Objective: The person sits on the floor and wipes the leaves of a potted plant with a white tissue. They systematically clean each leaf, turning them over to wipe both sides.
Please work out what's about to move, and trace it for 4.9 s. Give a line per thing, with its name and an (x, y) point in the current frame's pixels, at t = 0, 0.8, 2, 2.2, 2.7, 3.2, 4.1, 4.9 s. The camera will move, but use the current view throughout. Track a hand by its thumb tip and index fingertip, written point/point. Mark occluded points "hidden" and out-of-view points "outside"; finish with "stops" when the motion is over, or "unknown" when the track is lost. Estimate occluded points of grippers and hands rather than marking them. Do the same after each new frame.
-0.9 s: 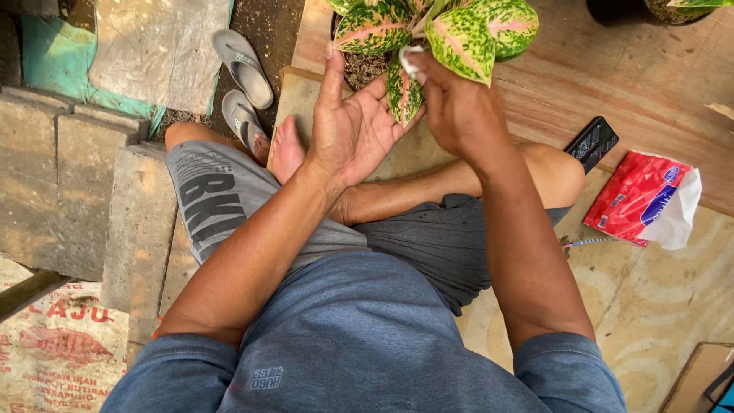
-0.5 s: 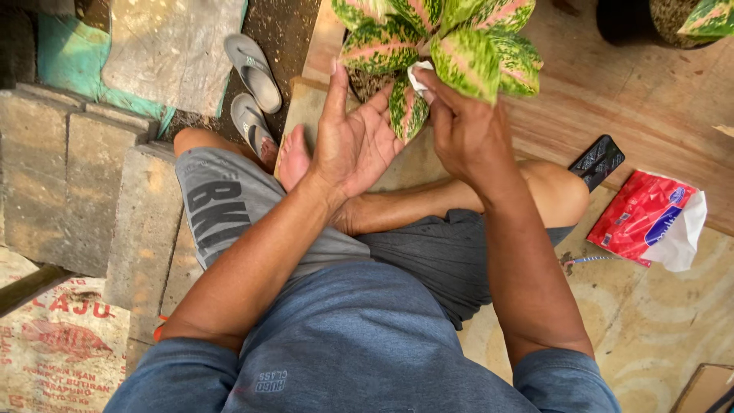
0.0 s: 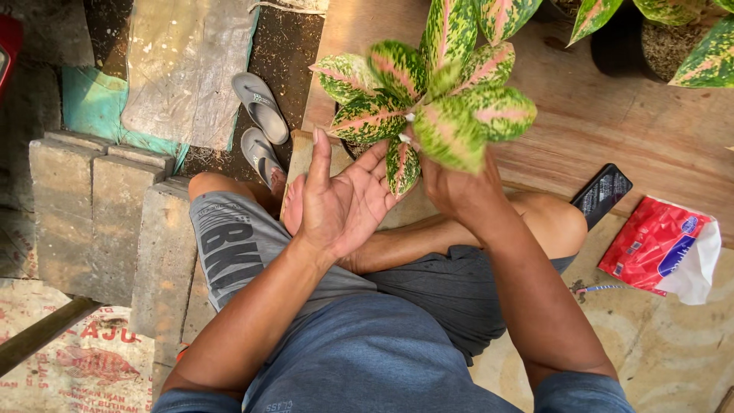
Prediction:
crumpled white tissue: (407, 137) (399, 237) (407, 169) hidden hidden hidden (423, 204) (456, 236)
left hand: (313, 130)/(405, 135) (285, 148)/(336, 154) (360, 126)/(413, 116) (361, 126)/(422, 122) (362, 119)/(424, 112) (360, 116)/(426, 114) (355, 123)/(413, 115) (341, 133)/(381, 139)
right hand: (422, 148)/(404, 126) (422, 249)/(397, 229) (436, 181)/(413, 172) (444, 144)/(439, 137) (441, 133)/(430, 128) (457, 135)/(451, 125) (449, 210)/(422, 208) (481, 248)/(453, 234)

